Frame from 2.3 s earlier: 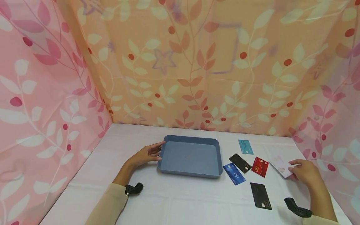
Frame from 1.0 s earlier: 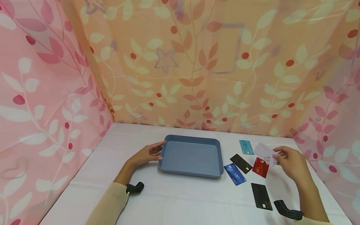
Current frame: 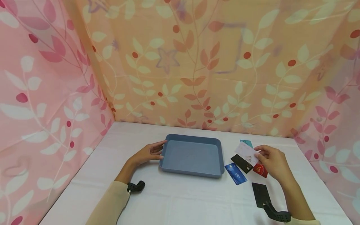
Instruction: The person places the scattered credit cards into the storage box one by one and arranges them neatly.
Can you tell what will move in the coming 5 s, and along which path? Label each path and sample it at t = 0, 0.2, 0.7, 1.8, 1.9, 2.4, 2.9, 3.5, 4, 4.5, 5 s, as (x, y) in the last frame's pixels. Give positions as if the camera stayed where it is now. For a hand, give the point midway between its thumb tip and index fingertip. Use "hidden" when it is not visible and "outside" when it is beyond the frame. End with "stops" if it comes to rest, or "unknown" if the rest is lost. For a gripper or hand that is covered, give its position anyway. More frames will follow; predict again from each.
pale pink card: (247, 154) (245, 154) (237, 156) (222, 158) (221, 158) (215, 155) (205, 151) (194, 148) (187, 148) (181, 148) (178, 147)
right hand: (255, 153) (252, 154) (244, 155) (228, 155) (227, 154) (221, 151) (210, 147) (198, 144) (191, 144) (184, 145) (181, 144)

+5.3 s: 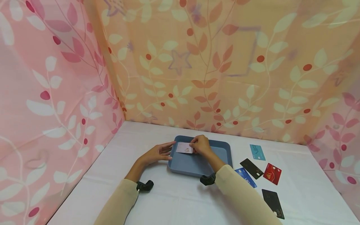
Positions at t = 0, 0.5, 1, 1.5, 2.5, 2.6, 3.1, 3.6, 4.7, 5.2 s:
right hand: (190, 146) (189, 146) (190, 145) (190, 145) (194, 144) (196, 144) (207, 150) (224, 154) (262, 156) (270, 159)

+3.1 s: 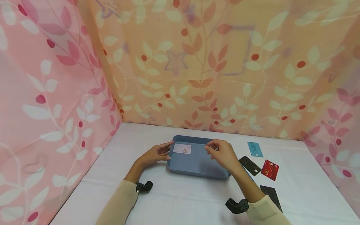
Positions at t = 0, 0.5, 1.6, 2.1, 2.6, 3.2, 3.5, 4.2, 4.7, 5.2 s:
right hand: (205, 149) (222, 153) (259, 154) (267, 156) (271, 162) (270, 168) (270, 170) (270, 171) (272, 173) (273, 174)

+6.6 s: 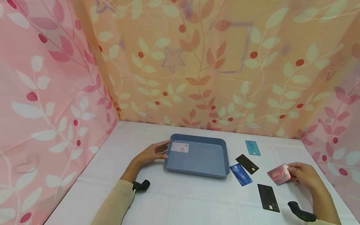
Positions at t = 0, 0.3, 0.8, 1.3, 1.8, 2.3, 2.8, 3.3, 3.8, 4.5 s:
red VIP card: (280, 174) (281, 170) (276, 167) (263, 163) (253, 162) (247, 160) (238, 158) (226, 153) (215, 150) (205, 148)
right hand: (290, 168) (291, 163) (285, 159) (273, 158) (261, 156) (255, 154) (245, 154) (235, 150) (222, 146) (210, 145)

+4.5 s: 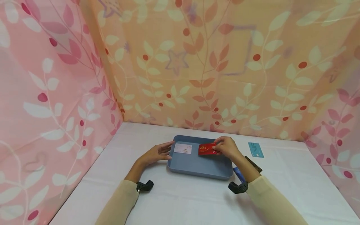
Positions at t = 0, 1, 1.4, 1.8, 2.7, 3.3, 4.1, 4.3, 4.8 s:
red VIP card: (208, 149) (203, 149) (202, 149) stops
right hand: (213, 146) (208, 146) (208, 146) (207, 147) (206, 147) (207, 146) (231, 151) (239, 156) (255, 172)

